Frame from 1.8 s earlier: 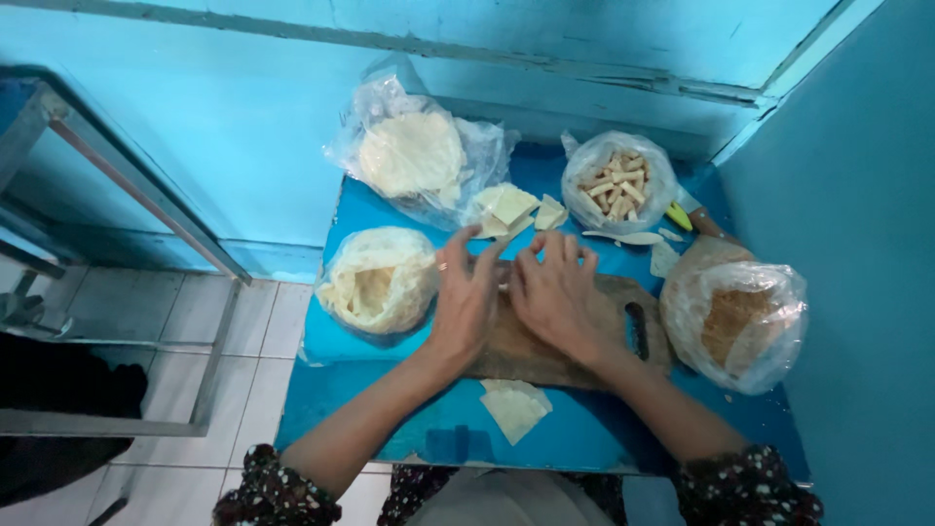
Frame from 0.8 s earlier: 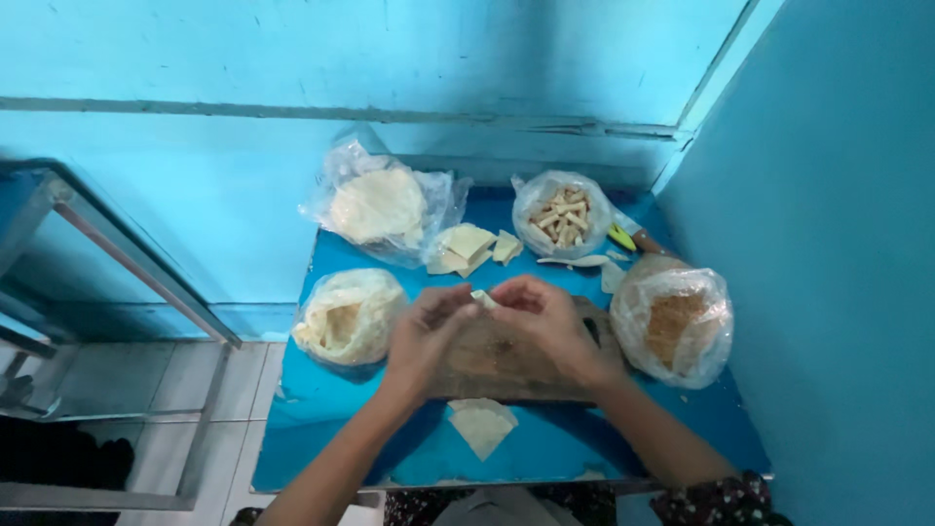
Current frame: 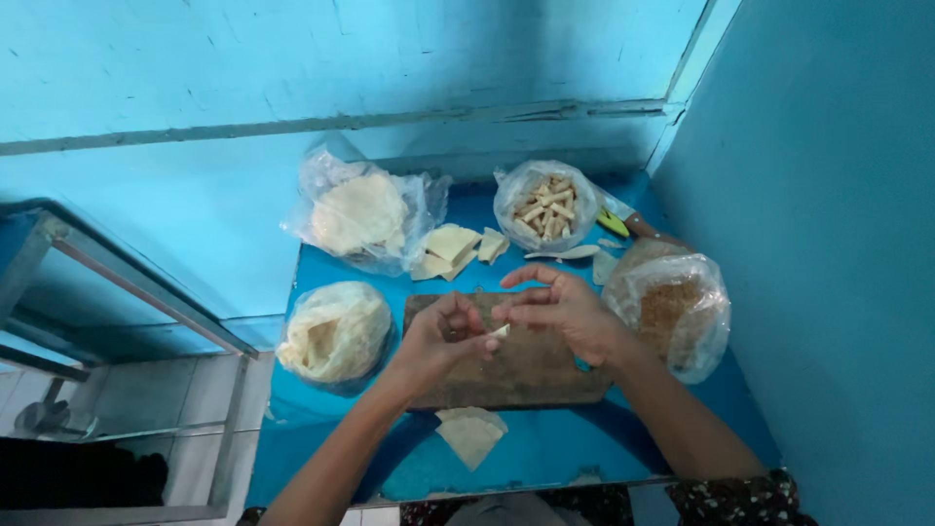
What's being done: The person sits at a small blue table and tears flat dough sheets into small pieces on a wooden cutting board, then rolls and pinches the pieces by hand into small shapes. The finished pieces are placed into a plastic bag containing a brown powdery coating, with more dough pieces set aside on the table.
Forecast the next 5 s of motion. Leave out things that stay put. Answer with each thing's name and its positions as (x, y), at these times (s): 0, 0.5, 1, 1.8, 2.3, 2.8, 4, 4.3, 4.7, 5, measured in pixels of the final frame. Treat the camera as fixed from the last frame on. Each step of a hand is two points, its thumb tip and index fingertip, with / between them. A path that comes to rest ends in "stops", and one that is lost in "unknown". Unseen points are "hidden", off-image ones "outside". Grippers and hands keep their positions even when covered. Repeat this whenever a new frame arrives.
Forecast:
small rolled dough stick: (500, 333) (496, 337) (495, 298) hidden hidden hidden hidden hidden hidden hidden
stack of wedge-shaped dough sheets: (451, 243) (451, 243) (451, 243) (451, 243) (440, 240) (431, 245) (462, 308) (443, 330) (505, 339) (541, 300)
left hand: (490, 340)/(476, 326) (491, 340)/(475, 326) (479, 288)/(478, 282) (557, 357)/(580, 318) (381, 330)/(381, 312) (390, 374)/(392, 356) (440, 323)/(449, 297) (408, 336)/(445, 318) (474, 438)/(466, 405) (461, 447)/(471, 418)
right hand: (514, 313)/(508, 290) (504, 327)/(506, 290) (508, 288)/(502, 244) (517, 309)/(521, 238) (437, 267)/(421, 246) (421, 245)/(424, 239) (472, 313)/(458, 273) (451, 370)/(435, 313) (524, 337)/(500, 294) (547, 282)/(523, 264)

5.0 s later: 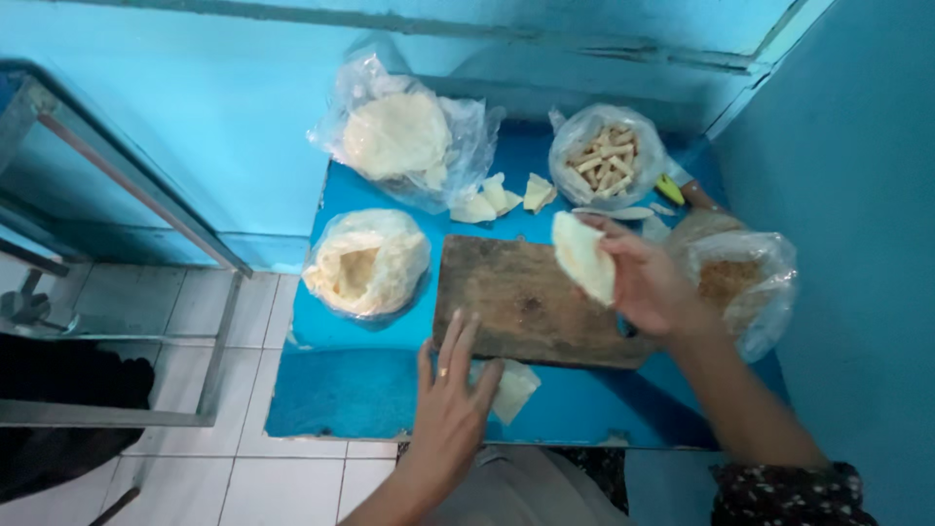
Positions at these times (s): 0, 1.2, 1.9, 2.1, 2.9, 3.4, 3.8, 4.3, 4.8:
stack of wedge-shaped dough sheets: (583, 257) (502, 331) (568, 232) (500, 209) (504, 196) stops
thin wedge-shaped dough sheet: (511, 389) (432, 383) (404, 366) (454, 336) (536, 258) (502, 302) (502, 302) (511, 307) (492, 279)
left hand: (481, 393)/(494, 366) (417, 401)/(408, 399) (402, 385)/(384, 373) (446, 354)/(429, 331) (530, 272)/(526, 216) (525, 298)/(554, 285) (480, 286)/(502, 261) (489, 305)/(487, 283) (478, 278)/(472, 264)
right hand: (600, 239)/(571, 217) (513, 323)/(510, 277) (566, 231)/(571, 169) (487, 211)/(474, 151) (541, 277)/(531, 195) (557, 291)/(552, 205) (560, 265)/(557, 199) (520, 301)/(491, 255) (505, 304)/(504, 286)

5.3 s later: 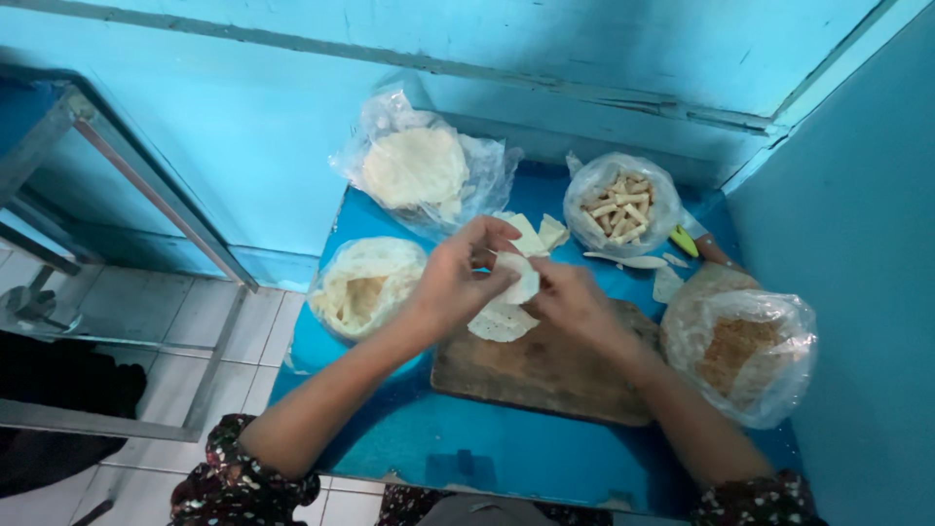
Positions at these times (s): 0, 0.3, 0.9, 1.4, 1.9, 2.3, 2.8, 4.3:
thin wedge-shaped dough sheet: (516, 278) (503, 314) (510, 325) (512, 322) (515, 352) stops
left hand: (516, 277)/(517, 239) (510, 312)/(520, 263) (495, 349)/(506, 313) (496, 361)/(497, 347) (513, 367)/(520, 332) (505, 363)/(507, 338) (485, 356)/(496, 332) (498, 346)/(502, 329)
right hand: (521, 284)/(512, 268) (533, 321)/(515, 263) (517, 347)/(524, 306) (526, 346)/(533, 304) (417, 288)/(380, 288) (386, 312)/(383, 308) (364, 298)/(366, 295) (446, 288)/(393, 287)

